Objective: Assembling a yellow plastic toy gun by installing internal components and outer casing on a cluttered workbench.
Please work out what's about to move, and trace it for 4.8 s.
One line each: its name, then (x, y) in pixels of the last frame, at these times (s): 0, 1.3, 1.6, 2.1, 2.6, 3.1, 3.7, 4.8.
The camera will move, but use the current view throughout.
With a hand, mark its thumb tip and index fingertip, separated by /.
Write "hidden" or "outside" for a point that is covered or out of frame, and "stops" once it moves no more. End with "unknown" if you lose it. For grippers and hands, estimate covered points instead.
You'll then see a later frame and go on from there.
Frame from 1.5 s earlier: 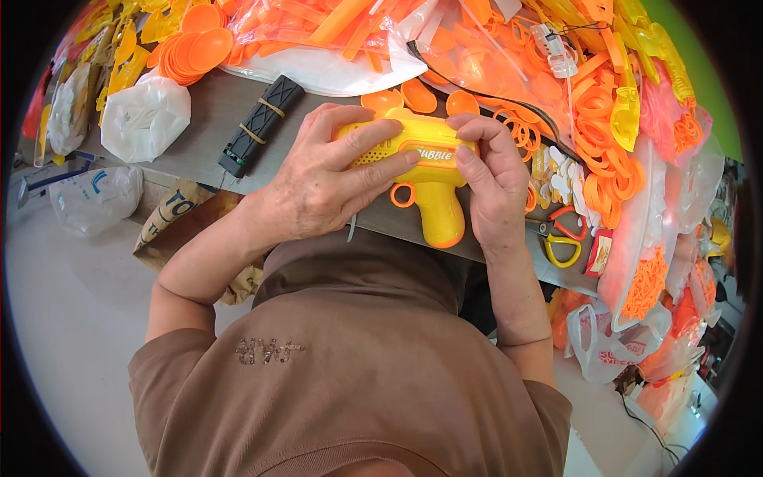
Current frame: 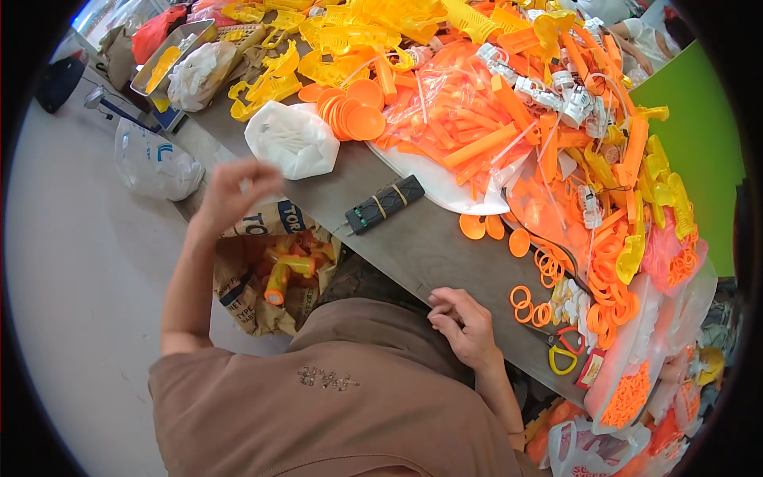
yellow gun casing half: hidden (295, 9) (297, 7) (429, 124) (476, 307) (477, 263) (480, 259) (488, 260)
white motor mechanism with tube: (589, 206) (589, 206) (589, 206) (589, 206) (589, 206) (589, 206) (589, 206) (572, 181)
left hand: (276, 186)/(276, 172) (283, 16)/(289, 7) (277, 14)/(283, 3) (367, 108)/(394, 96) (453, 292)/(478, 294) (452, 265)/(483, 249) (445, 303)/(465, 269) (550, 181)/(607, 193)
right hand: (434, 316)/(432, 295) (464, 345)/(464, 339) (462, 333)/(464, 327) (480, 314)/(480, 297) (497, 297)/(511, 259) (490, 292)/(506, 276) (523, 300)/(535, 284) (631, 191)/(609, 190)

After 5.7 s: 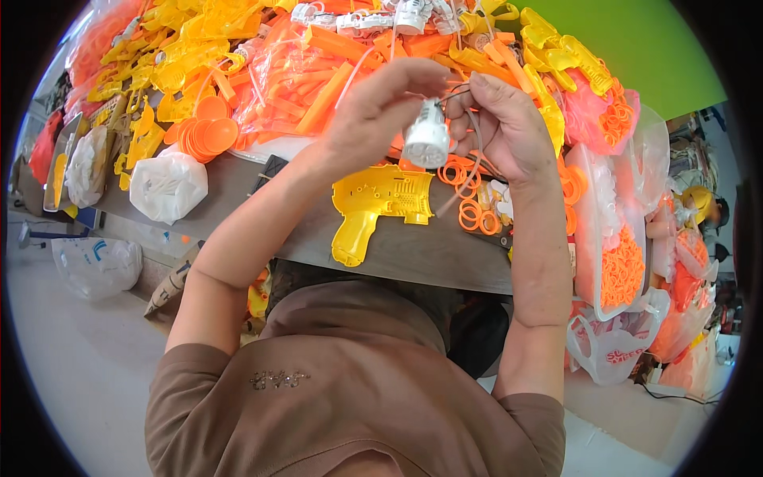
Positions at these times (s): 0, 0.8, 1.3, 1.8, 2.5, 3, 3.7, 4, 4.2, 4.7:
white motor mechanism with tube: (427, 134) (418, 36) (445, 8) hidden hidden hidden hidden (417, 16) (400, 52) (408, 89)
orange battery compartment: hidden hidden (411, 100) (412, 91) (384, 59) (398, 37) (458, 33) (427, 86) (417, 110) (393, 140)
left hand: (421, 107)/(442, 79) (425, 69)/(433, 55) (434, 26)/outside outside outside outside outside (412, 35)/(400, 52) (407, 83)/(394, 98) (398, 132)/(410, 119)
right hand: (483, 74)/(457, 92) (477, 73)/(463, 94) (493, 61)/(466, 73) outside/(508, 9) outside outside (450, 47)/(468, 38) (443, 93)/(450, 76) (452, 103)/(447, 94) (402, 140)/(406, 138)

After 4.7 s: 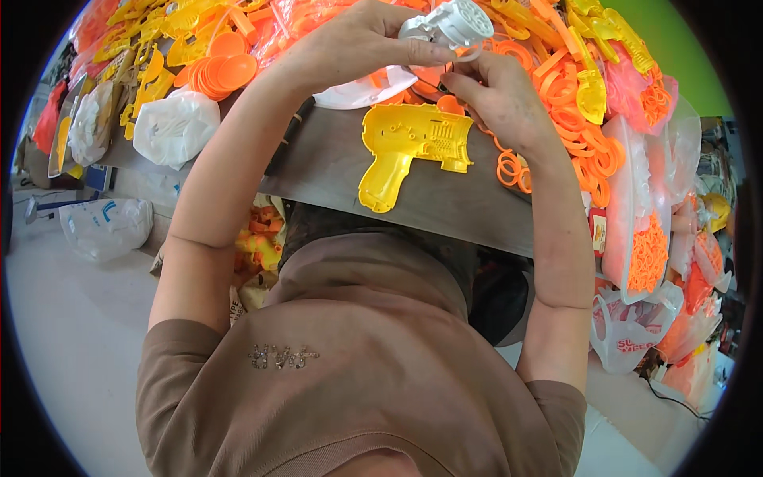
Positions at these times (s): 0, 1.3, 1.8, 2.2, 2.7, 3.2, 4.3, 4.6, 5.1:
white motor mechanism with tube: (448, 29) (451, 113) (455, 114) (454, 125) (468, 126) (471, 135) (452, 137) (451, 137) (444, 138)
orange battery compartment: (429, 81) (470, 65) (470, 65) (470, 65) (470, 65) hidden (373, 147) (375, 140) (373, 137)
left hand: (444, 63)/(454, 54) (452, 140)/(441, 129) (452, 142)/(438, 109) (448, 147)/(438, 117) (436, 220)/(446, 172) (463, 76)/(492, 67) (383, 158)/(403, 119) (383, 149)/(390, 123) (383, 143)/(378, 119)
right hand: (443, 77)/(446, 77) (448, 143)/(454, 136) (446, 170)/(454, 147) (452, 174)/(456, 147) (495, 129)/(494, 108) (499, 143)/(495, 118) (470, 143)/(474, 129) (474, 144)/(475, 129) (464, 146)/(467, 130)

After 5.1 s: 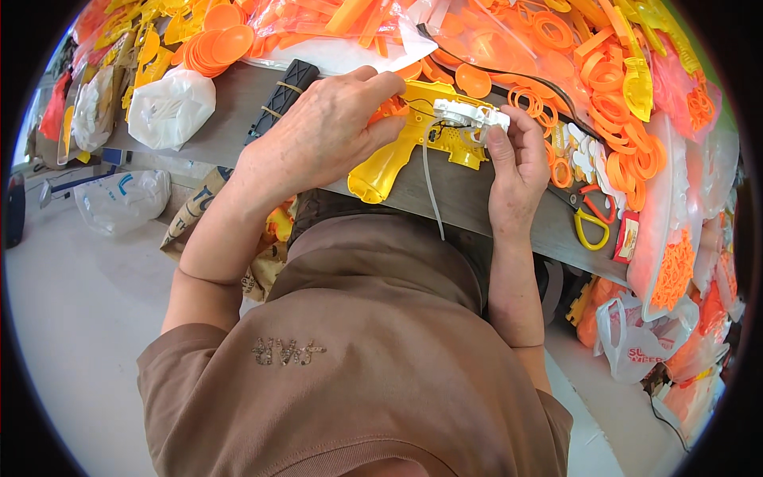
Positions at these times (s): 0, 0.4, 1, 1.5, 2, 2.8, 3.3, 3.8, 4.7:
yellow gun casing half: (412, 129) (412, 129) (412, 129) (412, 129) (412, 129) (412, 129) (420, 155) (417, 119) (393, 110)
white motor mechanism with tube: (471, 117) (471, 119) (470, 116) (467, 105) (459, 104) (450, 139) (436, 128) (399, 76) (411, 67)
orange battery compartment: (386, 112) (404, 103) (401, 130) (390, 134) (366, 166) (366, 166) (355, 177) (347, 149) (347, 144)
left hand: (396, 121)/(392, 92) (415, 110)/(406, 89) (410, 111)/(422, 79) (431, 120)/(430, 87) (423, 112)/(423, 103) (416, 121)/(461, 100) (395, 115)/(430, 81) (385, 113)/(392, 60) (390, 103)/(404, 41)
right hand: (494, 128)/(499, 109) (494, 129)/(498, 111) (494, 128)/(500, 110) (506, 107)/(495, 101) (452, 107)/(452, 91) (438, 116)/(444, 86) (434, 179)/(450, 110) (416, 155)/(440, 57) (393, 127)/(449, 26)

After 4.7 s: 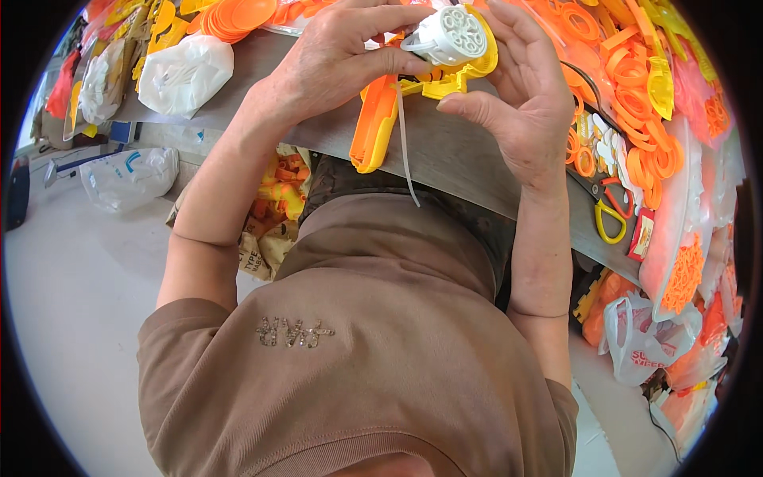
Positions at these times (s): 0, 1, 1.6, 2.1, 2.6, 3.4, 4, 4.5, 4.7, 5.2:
yellow gun casing half: (427, 79) (445, 80) stops
white motor mechanism with tube: (446, 38) (487, 74) stops
orange battery compartment: (377, 110) (419, 97) stops
red and yellow handled scissors: (604, 203) (604, 203) (597, 204) (490, 271) (471, 266) (591, 213) (597, 205) stops
left hand: (424, 72)/(440, 13) (423, 98)/(423, 67) (435, 231)/(433, 229) (442, 235)/(457, 222) (441, 236)/(448, 234) (192, 67)/(190, 61) (408, 182)/(439, 162) (471, 175)/(480, 164) (481, 159)/(489, 150) (490, 153)/(495, 143)
right hand: (431, 91)/(486, 3) (509, 187)/(524, 168) (614, 226)/(617, 193) (467, 317)/(491, 246) (444, 290)/(468, 239) (596, 236)/(598, 200) (438, 203)/(456, 182) (572, 171)/(582, 161) (698, 204)/(702, 200) (702, 212)/(715, 202)

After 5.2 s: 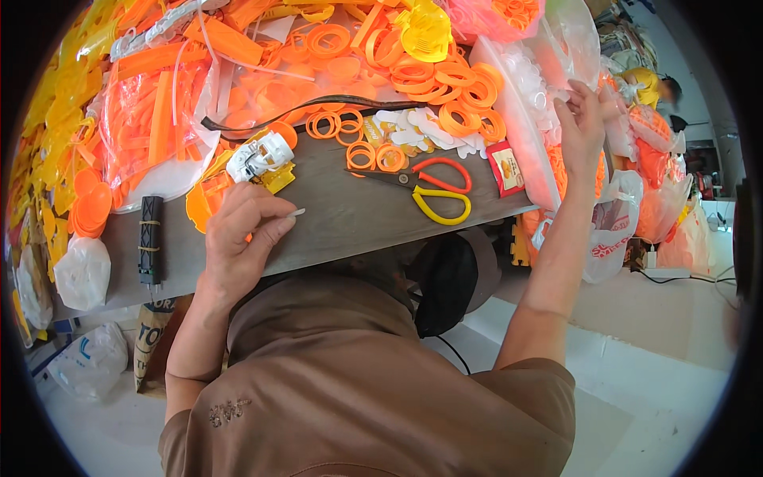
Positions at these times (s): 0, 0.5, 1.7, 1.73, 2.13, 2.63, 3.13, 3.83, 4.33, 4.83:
yellow gun casing half: (234, 181) (234, 181) (234, 181) (234, 181) (234, 181) (234, 181) (234, 181) (234, 181) (234, 181) (279, 176)
clear plastic cap: hidden (312, 186) (273, 218) (275, 214) (278, 210) (290, 230) (275, 181) (272, 186) (272, 182) (272, 175)
left hand: (290, 224)/(286, 216) (285, 211)/(276, 209) (267, 219)/(260, 213) (266, 219)/(260, 213) (269, 220)/(265, 207) (293, 247)/(281, 203) (276, 197)/(265, 144) (273, 202)/(276, 172) (274, 188)/(279, 172) (274, 182)/(280, 163)
right hand: (550, 102)/(560, 82) (339, 174)/(316, 177) (277, 235)/(277, 225) (277, 233)/(277, 223) (282, 225)/(283, 217) (304, 226)/(297, 222) (363, 184)/(358, 184) (288, 177)/(295, 177) (307, 176)/(299, 160) (308, 193)/(290, 171)

